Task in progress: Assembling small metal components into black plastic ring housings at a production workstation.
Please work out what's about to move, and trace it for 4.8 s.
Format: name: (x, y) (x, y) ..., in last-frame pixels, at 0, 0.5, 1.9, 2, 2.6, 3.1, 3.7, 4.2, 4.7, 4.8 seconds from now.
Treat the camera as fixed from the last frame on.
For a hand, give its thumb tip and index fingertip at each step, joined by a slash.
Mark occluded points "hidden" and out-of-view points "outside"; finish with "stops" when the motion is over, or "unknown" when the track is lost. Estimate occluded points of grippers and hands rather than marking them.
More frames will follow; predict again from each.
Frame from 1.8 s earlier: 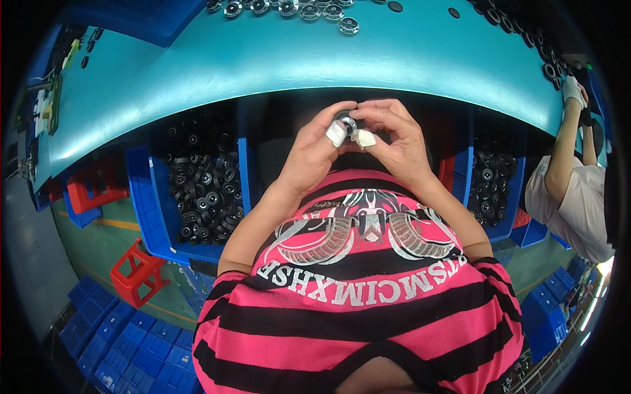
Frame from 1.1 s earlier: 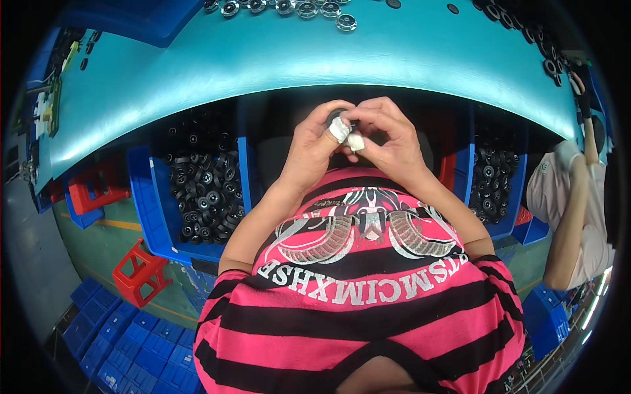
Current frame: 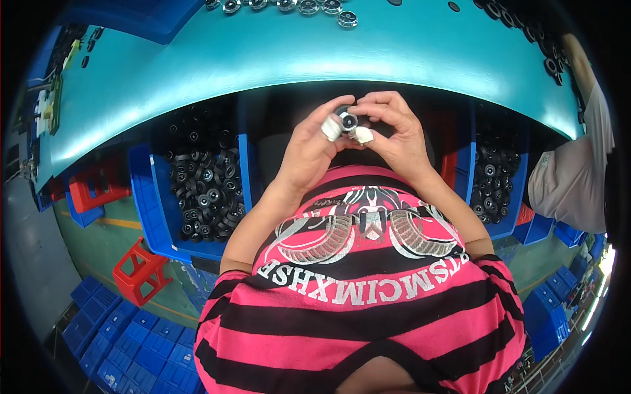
black plastic ring: (343, 116) (340, 119) (342, 124) (341, 124) (341, 122) (345, 126) (345, 130) (342, 125) stops
left hand: (338, 119)/(351, 101) (342, 124)/(349, 106) (343, 122)/(351, 107) (342, 122)/(350, 108) (354, 137)/(350, 111) (353, 140)/(356, 113) (349, 137)/(354, 115) (355, 138)/(353, 112) stops
right hand: (359, 134)/(352, 113) (355, 134)/(348, 114) (367, 127)/(348, 116) (367, 127)/(348, 116) (355, 128)/(344, 117) (347, 130)/(343, 121) (349, 128)/(342, 120) (353, 125)/(340, 122) (352, 122)/(342, 122) (358, 117)/(344, 119)

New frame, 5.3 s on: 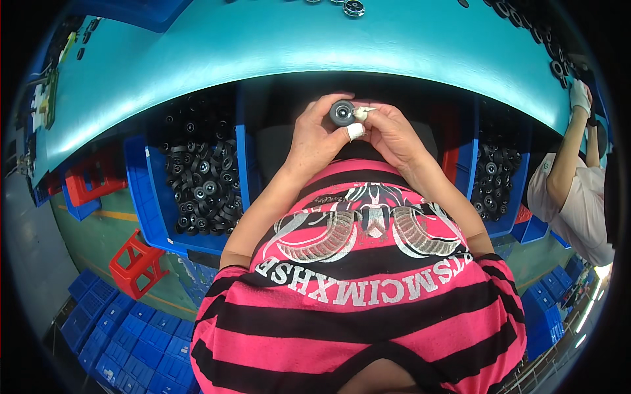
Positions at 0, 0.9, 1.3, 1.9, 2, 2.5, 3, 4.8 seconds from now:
black plastic ring: (342, 112) (337, 121) (243, 137) hidden hidden hidden hidden hidden
chrome metal hub: (342, 112) (338, 119) (243, 137) hidden hidden hidden hidden hidden
black plastic ring: hidden hidden hidden outside outside (331, 109) (333, 103) (346, 110)
chrome metal hub: (353, 9) (353, 9) (353, 9) (353, 9) (353, 9) (353, 9) (380, 25) (353, 118)
left hand: (357, 127)/(348, 98) (354, 130)/(346, 106) (259, 141)/(245, 123) (304, 134)/(308, 118) (337, 137)/(343, 116) (304, 100)/(343, 85) (299, 93)/(340, 79) (334, 119)/(351, 94)
right hand: (361, 109)/(345, 110) (351, 121)/(340, 116) (420, 100)/(417, 95) outside (449, 20)/(449, 4) (361, 36)/(354, 14) (384, 34)/(372, 17) (357, 132)/(357, 107)

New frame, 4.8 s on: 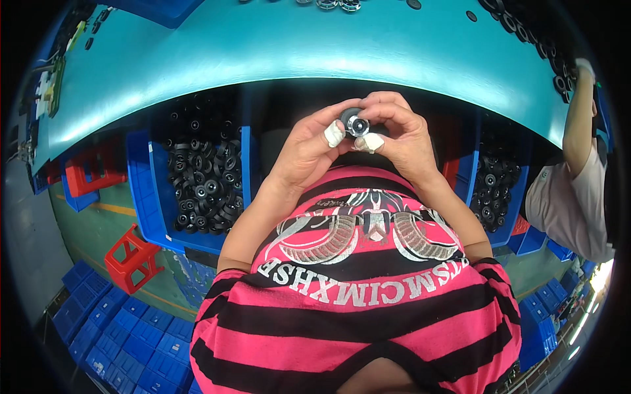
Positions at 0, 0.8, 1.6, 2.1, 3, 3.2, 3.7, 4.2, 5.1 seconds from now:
black plastic ring: (352, 118) (340, 121) (342, 122) (344, 115) (351, 121) (353, 123) (343, 117) (345, 119) (311, 117)
chrome metal hub: (359, 126) (340, 127) (342, 123) (344, 119) (352, 121) (355, 123) (344, 117) (348, 120) (311, 117)
left hand: (341, 126)/(358, 103) (346, 125)/(350, 107) (343, 119)/(350, 108) (351, 123)/(352, 101) (353, 139)/(355, 105) (354, 141)/(358, 110) (356, 134)/(351, 100) (355, 135)/(349, 103) (329, 132)/(315, 102)
right hand: (362, 140)/(362, 116) (354, 147)/(342, 116) (354, 142)/(345, 116) (356, 132)/(348, 110) (361, 125)/(349, 114) (361, 124)/(351, 117) (370, 118)/(351, 110) (361, 126)/(350, 112) (380, 128)/(372, 109)

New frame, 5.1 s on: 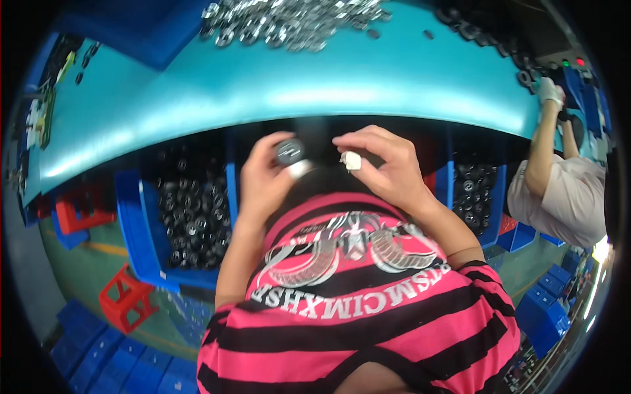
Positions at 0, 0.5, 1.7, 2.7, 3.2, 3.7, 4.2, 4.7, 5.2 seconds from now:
black plastic ring: hidden (442, 18) hidden (313, 154) (312, 153) (312, 151) (311, 152) (311, 151) (314, 147)
chrome metal hub: (314, 44) (314, 44) (335, 51) (334, 156) (335, 155) stops
left hand: (306, 165)/(291, 137) (207, 186)/(200, 166) unknown
right hand: (351, 156)/(342, 140) (449, 30)/(448, 17) (319, 86)/(316, 64) (334, 168)/(327, 150) (334, 170)/(328, 149) (341, 166)/(330, 141) stops

